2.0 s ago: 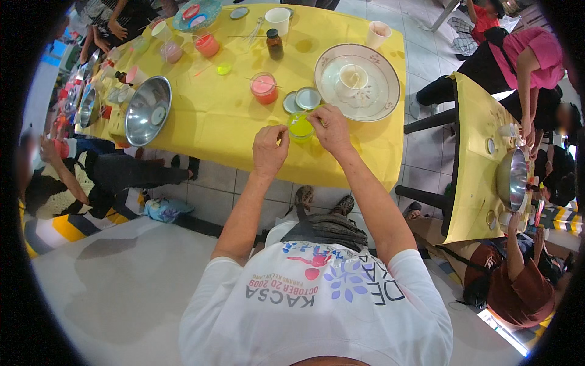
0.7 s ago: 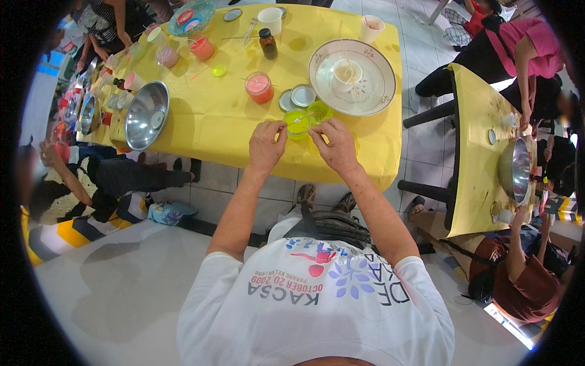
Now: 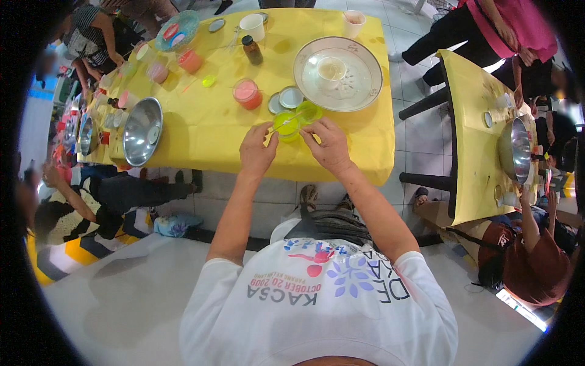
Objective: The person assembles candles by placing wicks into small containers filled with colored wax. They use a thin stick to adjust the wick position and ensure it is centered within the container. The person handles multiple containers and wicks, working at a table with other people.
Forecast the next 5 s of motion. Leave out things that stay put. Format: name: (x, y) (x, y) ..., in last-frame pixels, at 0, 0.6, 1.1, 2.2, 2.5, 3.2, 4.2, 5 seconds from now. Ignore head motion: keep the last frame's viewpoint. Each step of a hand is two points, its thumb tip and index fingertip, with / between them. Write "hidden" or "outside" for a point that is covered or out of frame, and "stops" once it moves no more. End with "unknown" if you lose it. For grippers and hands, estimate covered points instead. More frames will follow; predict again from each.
thin wooden stick with yellow tip: (294, 132) (297, 132) (305, 126) (385, 136) (437, 150) (502, 189) (513, 189) (511, 199)
left hand: (277, 134)/(271, 123) (279, 148)/(258, 125) (281, 141)/(262, 117) (308, 181)/(303, 179) (361, 182)/(358, 180) (495, 153)/(494, 149) (536, 166)/(538, 159) (536, 175)/(539, 163)
right hand: (306, 132)/(310, 131) (302, 133)/(304, 130) (305, 132)/(309, 128) (405, 154)/(402, 155) (448, 169)/(445, 168) (503, 206)/(502, 204) (514, 204)/(514, 203) (512, 213)/(512, 212)

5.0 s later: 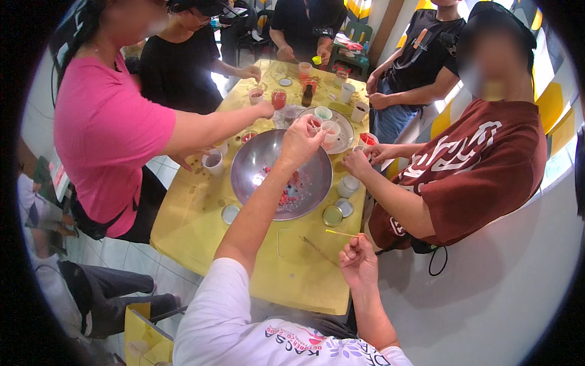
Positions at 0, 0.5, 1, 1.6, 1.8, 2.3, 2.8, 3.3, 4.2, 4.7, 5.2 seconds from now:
thin wooden stick with yellow tip: (343, 233) (344, 230) (346, 227) (345, 230) (346, 230) (346, 231) (349, 235) (347, 235) (351, 230) (341, 274) (346, 275)
left hand: (326, 133)/(311, 114) (319, 122)/(303, 103) (327, 128)/(309, 105) (327, 135)/(312, 112) (327, 135)/(310, 112) (322, 116)/(307, 92) (318, 122)/(318, 99) (318, 112)/(315, 93) (341, 313)/(340, 302) (382, 334)/(392, 339) (402, 336)/(408, 342)
right hand: (363, 237)/(361, 237) (361, 240)/(361, 238) (363, 239)/(360, 238) (363, 241)/(361, 241) (363, 240)/(361, 240) (364, 242)/(362, 241) (367, 244)/(364, 246) (364, 245)/(363, 245) (375, 248)/(376, 248) (368, 310)/(382, 293) (375, 318)/(396, 296)

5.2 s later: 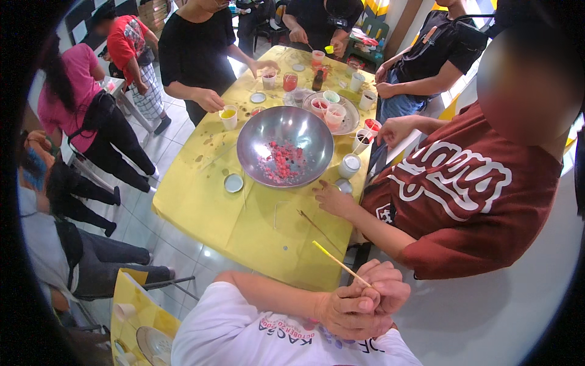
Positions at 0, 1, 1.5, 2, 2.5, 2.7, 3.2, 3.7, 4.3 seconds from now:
thin wooden stick with yellow tip: (343, 264) (349, 255) (342, 257) (356, 263) (319, 254) (297, 258) (281, 262) (279, 259) (282, 256)
left hand: (380, 319)/(385, 324) (348, 277)/(361, 270) (342, 271)/(352, 273) (353, 281)/(365, 279) (319, 276)/(330, 274) (300, 277)/(310, 276) (283, 282)/(292, 283) (280, 281)/(290, 281) (283, 277)/(293, 277)
right hand: (361, 302)/(379, 287) (358, 284)/(375, 288) (345, 282)/(359, 282) (360, 286)/(368, 289) (321, 275)/(330, 280) (302, 276)/(306, 281) (286, 280)/(287, 287) (282, 279)/(284, 287) (286, 275)/(286, 283)

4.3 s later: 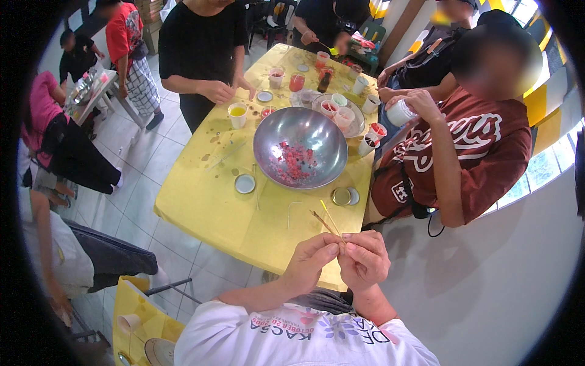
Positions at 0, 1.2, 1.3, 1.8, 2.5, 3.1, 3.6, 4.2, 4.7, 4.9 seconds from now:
thin wooden stick with yellow tip: (332, 221) (336, 216) (336, 217) (338, 221) (347, 221) (348, 215) (343, 210) (353, 200) (375, 184) (372, 187)
left hand: (332, 248)/(344, 247) (334, 246)/(342, 241) (333, 247)/(342, 242) (328, 241)/(337, 237) (315, 145)/(317, 146) (313, 150)/(315, 147) (386, 282)/(398, 273) (409, 275)/(420, 262) (351, 122)/(353, 106) (329, 96)/(325, 77)
right hand: (336, 245)/(346, 245) (334, 241)/(351, 241) (333, 242)/(349, 242) (339, 244)/(351, 244) (351, 245)/(361, 247) (351, 241)/(361, 240) (359, 251)/(361, 235) (371, 239)/(369, 225) (384, 209)/(396, 205) (381, 212)/(394, 205)

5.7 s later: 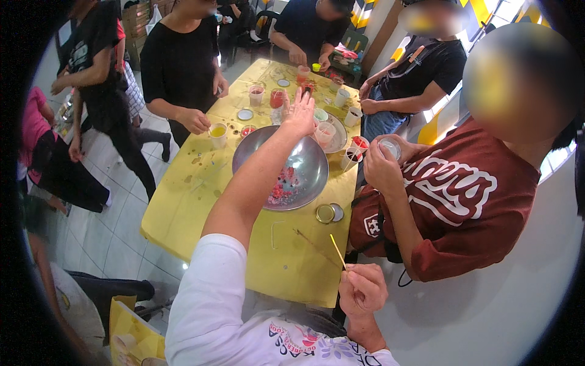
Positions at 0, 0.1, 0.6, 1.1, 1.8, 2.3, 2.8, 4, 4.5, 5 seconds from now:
thin wooden stick with yellow tip: (338, 252) (338, 251) (330, 251) (326, 248) (316, 247) (316, 247) (318, 245) (330, 231) (304, 273) (257, 360)
small cup of neon yellow pigment: (316, 67) (316, 67) (316, 67) (316, 67) (316, 67) (316, 67) (316, 67) (302, 97) (263, 266) outside
left hand: (312, 128)/(308, 107) (313, 123)/(309, 103) (311, 118)/(309, 94) (311, 123)/(302, 105) (318, 115)/(306, 96) (322, 113)/(311, 95) (320, 98)/(301, 83) (309, 104)/(295, 91) (270, 259)/(246, 248) (263, 349)/(239, 354)
right hand: (341, 274)/(350, 274) (341, 274)/(350, 274) (334, 274)/(342, 274) (331, 270)/(338, 272) (321, 270)/(326, 268) (319, 270)/(326, 268) (322, 268)/(327, 265) (339, 251)/(346, 248) (324, 273)/(332, 271) (266, 354)/(265, 355)

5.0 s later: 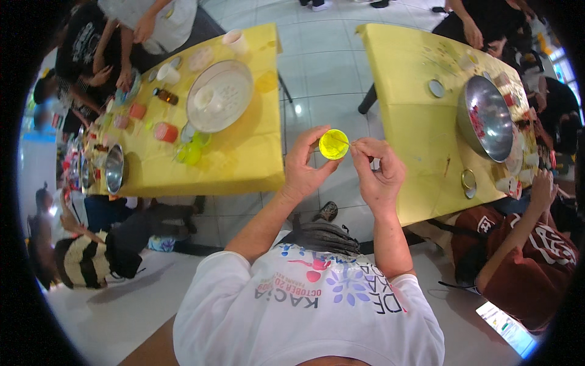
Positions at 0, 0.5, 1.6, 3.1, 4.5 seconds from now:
thin wooden stick with yellow tip: (344, 142) (237, 151) (205, 155) (194, 158) (200, 152)
small cup of neon yellow pigment: (334, 145) (188, 161) (158, 166) stops
left hand: (338, 159)/(326, 128) (239, 165)/(220, 148) (201, 168)/(185, 159) (197, 170)/(180, 161) (195, 172)/(179, 163)
right hand: (355, 152)/(360, 147) (251, 152)/(253, 149) (215, 147)/(216, 146) (201, 153)/(203, 151) (209, 152)/(209, 151)

